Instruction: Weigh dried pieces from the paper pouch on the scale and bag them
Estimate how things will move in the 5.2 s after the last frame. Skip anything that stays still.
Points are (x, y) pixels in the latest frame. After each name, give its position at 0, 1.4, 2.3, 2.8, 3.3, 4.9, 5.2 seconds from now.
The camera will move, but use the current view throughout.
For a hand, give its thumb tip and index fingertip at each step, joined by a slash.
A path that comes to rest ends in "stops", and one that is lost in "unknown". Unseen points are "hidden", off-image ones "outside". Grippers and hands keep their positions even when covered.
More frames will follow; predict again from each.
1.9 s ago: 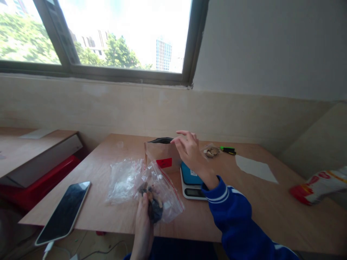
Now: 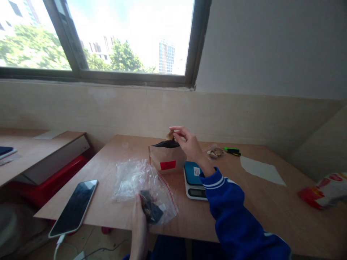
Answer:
left hand: (141, 193)/(150, 192) (143, 193)/(154, 190) (140, 193)/(148, 186) (147, 193)/(150, 182) (138, 194)/(142, 182) (141, 196)/(151, 185) (143, 194)/(150, 182)
right hand: (174, 134)/(169, 129) (162, 205)/(159, 201) (173, 177)/(170, 181) (155, 207)/(152, 198) (163, 191)/(162, 188) unknown

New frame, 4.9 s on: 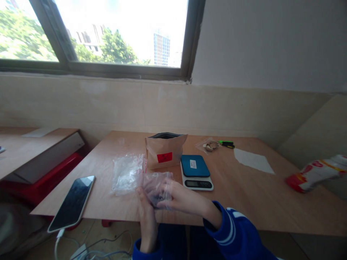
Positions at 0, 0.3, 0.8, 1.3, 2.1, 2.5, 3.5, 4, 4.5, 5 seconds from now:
clear zip bag: (157, 190) (160, 189) (153, 184) (147, 182) (148, 185) (129, 167) (129, 173) (129, 173) (130, 175) (130, 175)
clear zip bag: (209, 145) (209, 145) (209, 145) (209, 145) (209, 145) (209, 145) (204, 142) (210, 144) (200, 196) (183, 214)
left hand: (140, 188)/(149, 178) (141, 186)/(148, 175) (132, 183)/(137, 171) (125, 185)/(129, 175) (127, 183)/(131, 172) (113, 163)/(119, 160) (142, 186)/(144, 176) (142, 179)/(140, 171) (183, 189)/(195, 205) (183, 211)/(178, 214)

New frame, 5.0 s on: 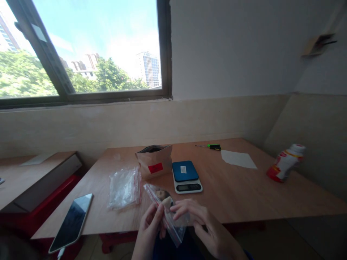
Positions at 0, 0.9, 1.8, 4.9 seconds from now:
clear zip bag: (167, 211) (166, 217) (187, 204) (155, 189)
left hand: (166, 208)/(166, 214) (171, 217)/(172, 228) (177, 206)/(183, 198) (147, 194)/(154, 189)
right hand: (188, 218)/(175, 219) (167, 206)/(167, 212) (196, 189)/(198, 187) (152, 193)/(146, 185)

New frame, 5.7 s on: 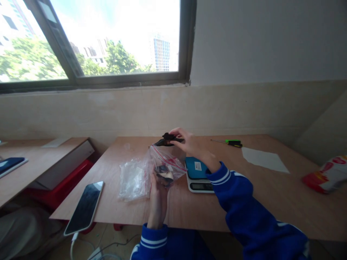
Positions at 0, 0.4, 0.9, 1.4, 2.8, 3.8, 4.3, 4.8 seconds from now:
clear zip bag: (166, 165) (167, 166) (165, 167) (166, 168) (169, 168) (169, 169) (167, 172) (137, 177)
left hand: (154, 172)/(156, 163) (153, 171)/(154, 162) (157, 171)/(160, 161) (157, 171)/(161, 161) (155, 172)/(157, 162) (158, 171)/(164, 161) (154, 174)/(160, 166) (123, 172)/(114, 171)
right hand: (171, 141)/(168, 136) (177, 142)/(171, 143) (171, 174)/(162, 169) (171, 176)/(167, 177) (173, 143)/(174, 146) (171, 173)/(171, 167) (176, 145)/(173, 133) (175, 139)/(175, 137)

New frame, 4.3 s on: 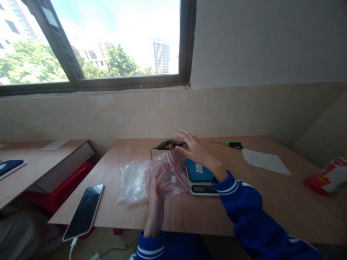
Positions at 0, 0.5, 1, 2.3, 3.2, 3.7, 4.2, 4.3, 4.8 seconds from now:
clear zip bag: (168, 174) (137, 180) stops
left hand: (155, 177)/(160, 168) (124, 175)/(114, 173) (145, 188)/(144, 178) (136, 183)/(135, 176) (100, 197)/(77, 206) (98, 195)/(76, 207) unknown
right hand: (176, 147)/(174, 135) (176, 141)/(176, 139) (177, 139)/(177, 141) (180, 142)/(187, 125) (185, 171)/(192, 154) (218, 193)/(221, 180) (257, 206)/(253, 202) (256, 205)/(252, 201) (252, 205)/(247, 201)

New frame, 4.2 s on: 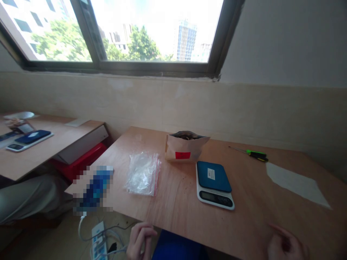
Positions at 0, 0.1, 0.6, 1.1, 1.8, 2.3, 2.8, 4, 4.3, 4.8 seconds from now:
brown paper pouch with red label: (185, 147) (185, 147) (185, 147) (185, 147) (185, 147) (180, 147) (175, 149) (182, 156) (182, 156) (179, 157)
right hand: (277, 235)/(273, 228) (276, 234)/(271, 227) (271, 232)/(264, 226) (265, 231)/(259, 226) (220, 159)/(215, 153) (189, 143)/(187, 145) (180, 151)/(175, 151) (182, 172)/(180, 165) (180, 171)/(181, 167) (181, 171)/(182, 169)

